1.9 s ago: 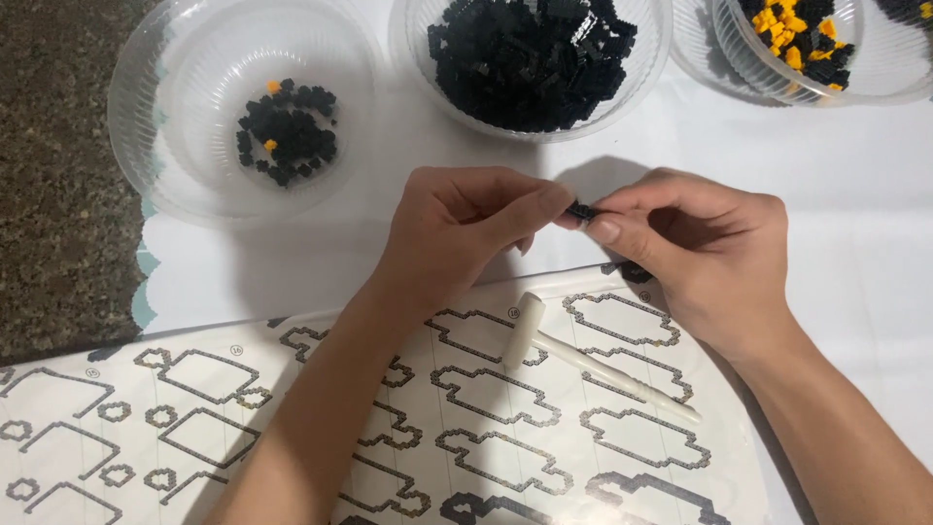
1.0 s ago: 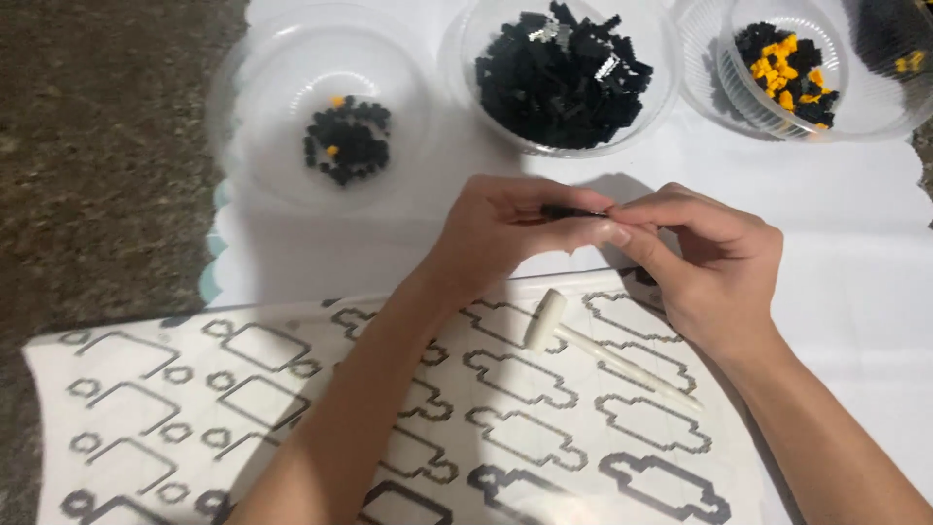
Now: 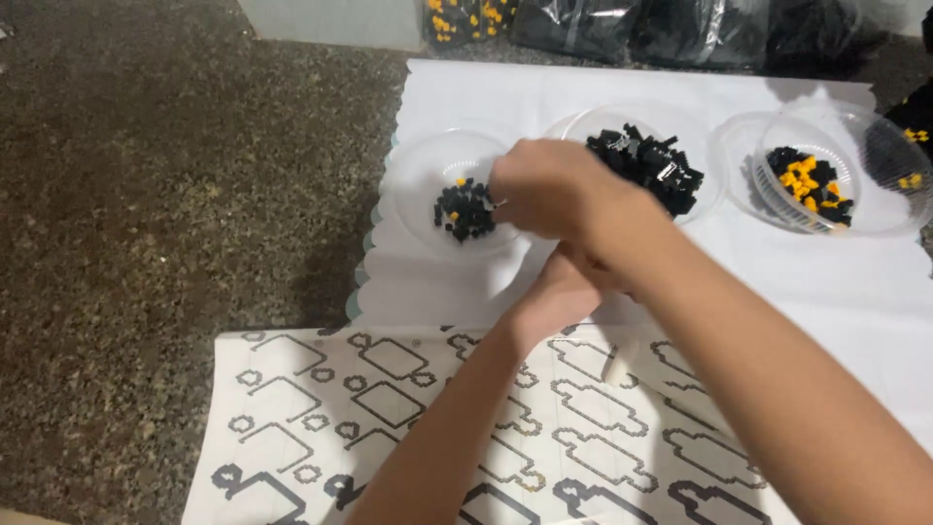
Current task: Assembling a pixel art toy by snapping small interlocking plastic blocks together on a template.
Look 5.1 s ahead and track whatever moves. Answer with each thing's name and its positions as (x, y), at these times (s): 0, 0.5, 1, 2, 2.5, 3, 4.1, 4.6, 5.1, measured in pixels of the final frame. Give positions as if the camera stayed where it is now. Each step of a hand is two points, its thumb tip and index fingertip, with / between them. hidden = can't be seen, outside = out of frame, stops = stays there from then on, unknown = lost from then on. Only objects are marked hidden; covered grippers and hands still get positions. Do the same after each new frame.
black strip of interlocking blocks: (643, 259) (638, 257) (634, 255) (631, 240) stops
tiny black block: hidden hidden hidden (684, 256) (677, 262) (677, 256) (663, 257) (667, 254) (667, 250)
left hand: (669, 272)/(670, 257) (666, 261)/(662, 247) (666, 276)/(669, 268) (660, 253)/(656, 240) (657, 251)/(655, 237) (661, 249)/(661, 233) (662, 257)/(659, 244) (658, 254)/(655, 250) (659, 250)/(656, 247)
right hand: (508, 211)/(513, 207) (491, 214)/(482, 201) (622, 181)/(634, 174) (694, 261)/(684, 252) (685, 269)/(676, 256) (683, 264)/(676, 250) (661, 272)/(671, 265) (664, 260)/(668, 257) (668, 258)/(668, 255)

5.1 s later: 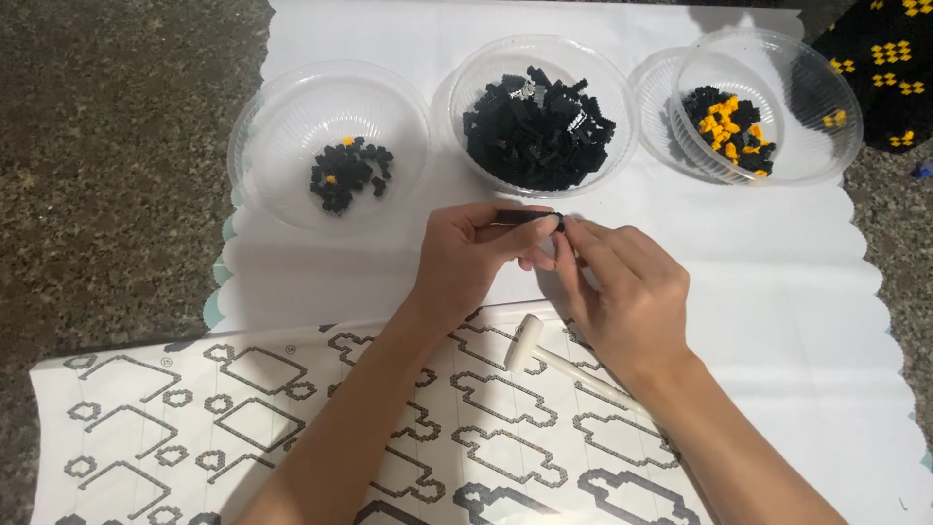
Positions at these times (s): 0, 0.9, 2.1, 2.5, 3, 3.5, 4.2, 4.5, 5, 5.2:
black strip of interlocking blocks: (528, 217) (536, 218) (533, 233) (535, 235) (535, 236) (535, 236) (537, 239) stops
tiny black block: (561, 225) (578, 238) (582, 245) stops
left hand: (553, 225)/(555, 219) (557, 235)/(566, 223) (554, 246)/(563, 242) (557, 249)/(566, 241) (557, 250)/(565, 242) (556, 249)/(563, 242) (556, 250)/(566, 241) (557, 253)/(566, 244) stops
right hand: (562, 234)/(562, 230) (579, 239)/(578, 231) (589, 253)/(579, 258) (590, 252)/(581, 256) (589, 252)/(579, 257) (587, 251)/(576, 257) (584, 250)/(581, 250) (586, 250)/(582, 254) (581, 251)/(582, 264) (581, 253)/(582, 262)

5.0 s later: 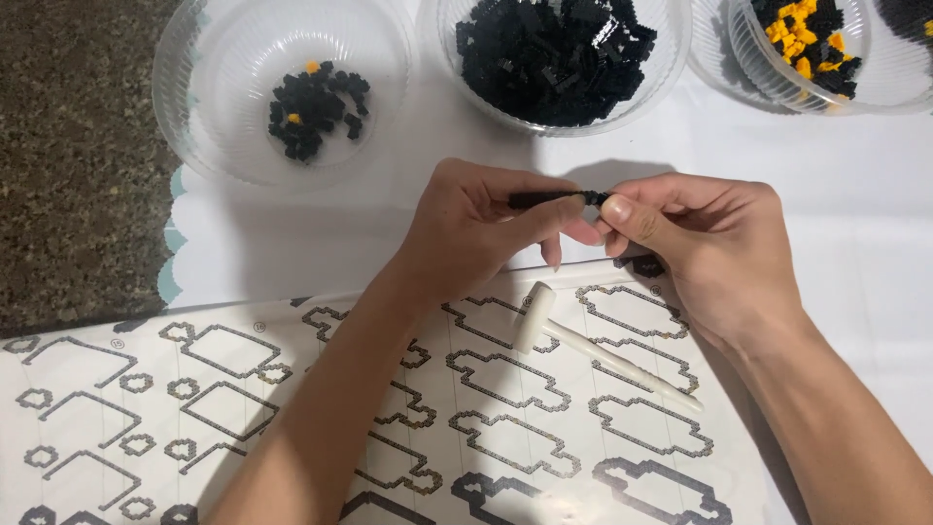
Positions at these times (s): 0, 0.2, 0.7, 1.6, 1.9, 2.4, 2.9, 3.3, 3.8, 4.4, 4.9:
black strip of interlocking blocks: (550, 198) (548, 199) (548, 203) (545, 197) (546, 198) (555, 193) (567, 209) (571, 218) (589, 221) stops
tiny black block: (601, 198) (600, 200) (599, 204) (595, 200) (595, 204) (601, 199) (608, 217) (613, 228) hidden hidden hidden
left hand: (576, 210)/(585, 204) (575, 211)/(586, 203) (577, 214)/(589, 205) (578, 209)/(589, 201) (579, 210)/(590, 202) (573, 191)/(586, 212) (583, 206)/(594, 232) (592, 212)/(596, 242) (595, 212)/(594, 242) (593, 197)/(587, 242) (588, 232)/(584, 208)
right hand: (606, 204)/(606, 221) (606, 207)/(606, 219) (604, 208)/(600, 215) (600, 208)/(600, 215) (602, 212)/(603, 219) (589, 239)/(613, 174) (599, 228)/(614, 211) (598, 237)/(613, 220) (606, 232)/(609, 216) (602, 239)/(611, 218) (624, 244)/(641, 218)

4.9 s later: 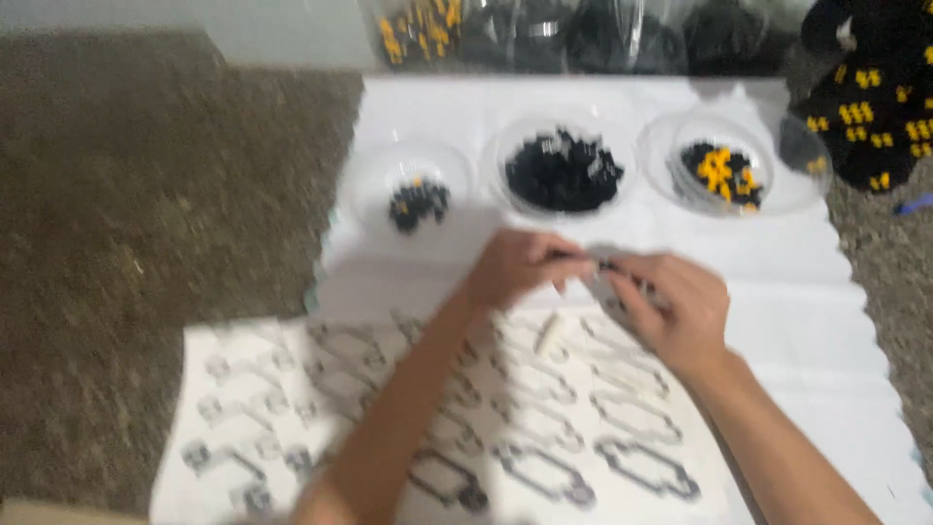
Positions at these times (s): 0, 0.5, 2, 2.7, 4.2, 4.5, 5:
black strip of interlocking blocks: (586, 261) hidden (584, 427) (568, 426) (585, 421) (587, 455) (627, 389)
small white mallet: (586, 357) (586, 357) (670, 469) (631, 478) (692, 477) (698, 419) (709, 425)
left hand: (582, 264)/(582, 256) (570, 415)/(574, 395) (596, 514)/(559, 418) (595, 508)/(547, 410) (599, 507)/(559, 416) (575, 467)/(563, 454) (612, 385)/(607, 379)
right hand: (605, 276)/(612, 260) (631, 401)/(645, 369) outside outside/(679, 509) outside (750, 493)/(715, 496) (762, 495)/(738, 506)

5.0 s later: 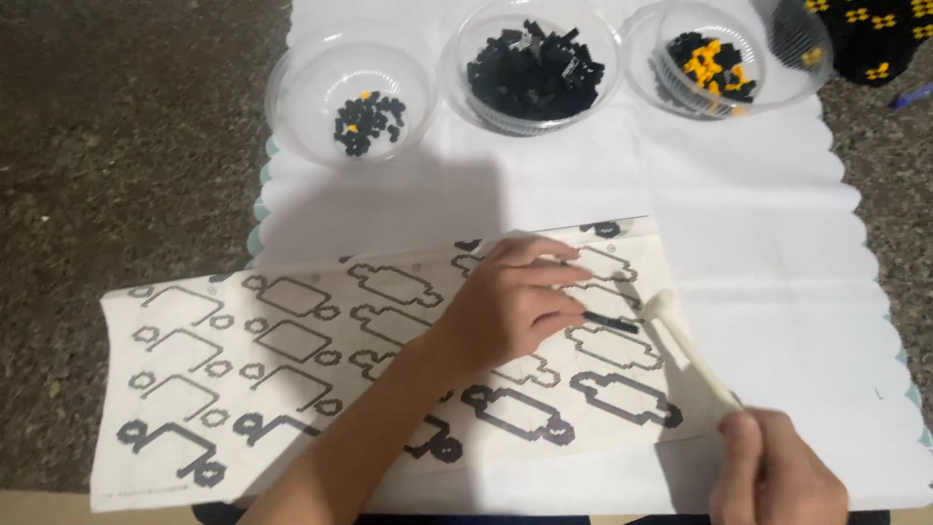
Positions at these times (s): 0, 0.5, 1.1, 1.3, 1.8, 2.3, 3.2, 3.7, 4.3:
black strip of interlocking blocks: (605, 321) (604, 321) (602, 318) (626, 287) (571, 227) (577, 217) (568, 227) (583, 213) (579, 220)
small white mallet: (691, 350) (693, 370) (738, 291) (719, 222) (677, 175) stops
left hand: (589, 318)/(582, 312) (588, 316)/(578, 316) (583, 312)/(578, 312) (587, 297)/(592, 291) (546, 241)/(543, 217) (557, 235)/(523, 156) (549, 232)/(543, 215) (537, 218)/(536, 207) (556, 249)/(549, 201)
right hand: (747, 417)/(720, 428) (753, 443)/(731, 450) (803, 360)/(768, 377) (764, 263)/(769, 267) (569, 259)/(569, 209) (581, 227)/(589, 212) (574, 240)/(588, 227) (584, 226)/(597, 218) (584, 230)/(599, 224)

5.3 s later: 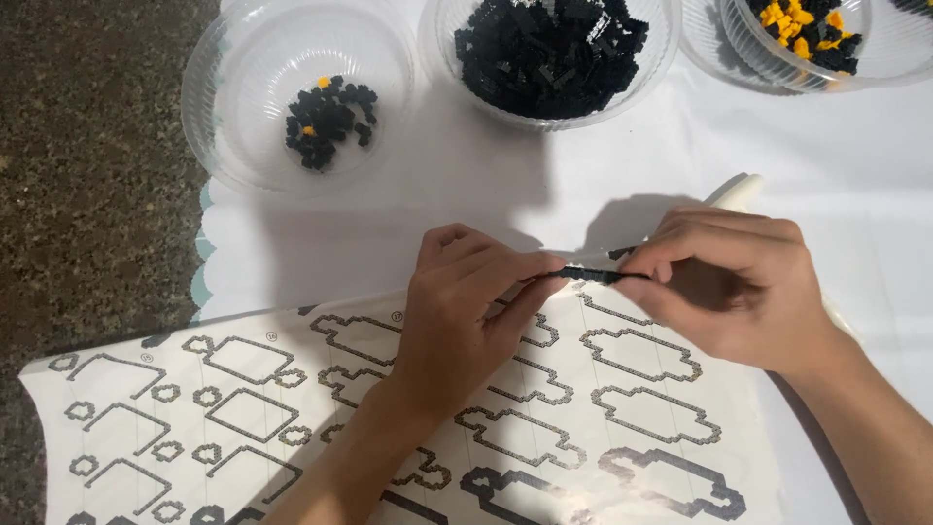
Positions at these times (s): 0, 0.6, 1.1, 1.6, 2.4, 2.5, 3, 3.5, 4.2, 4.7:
black strip of interlocking blocks: (598, 274) (596, 275) (596, 276) (596, 286) (598, 267) (596, 266) (590, 253) (553, 279) (530, 263) (524, 253)
left hand: (560, 278)/(556, 267) (557, 275)/(554, 264) (559, 278)/(554, 269) (554, 279)/(548, 277) (555, 275)/(550, 265) (553, 271)/(549, 257) (570, 300)/(565, 211) (580, 304)/(600, 273) (585, 290)/(585, 262) (560, 263)/(581, 248)
right hand: (616, 284)/(623, 274) (656, 260)/(630, 269) (667, 232)/(641, 284) (666, 225)/(636, 277) (632, 288)/(629, 260) (624, 287)/(629, 258) (627, 288)/(635, 258) (602, 314)/(606, 285) (541, 92)/(553, 69) (562, 37)/(536, 24)

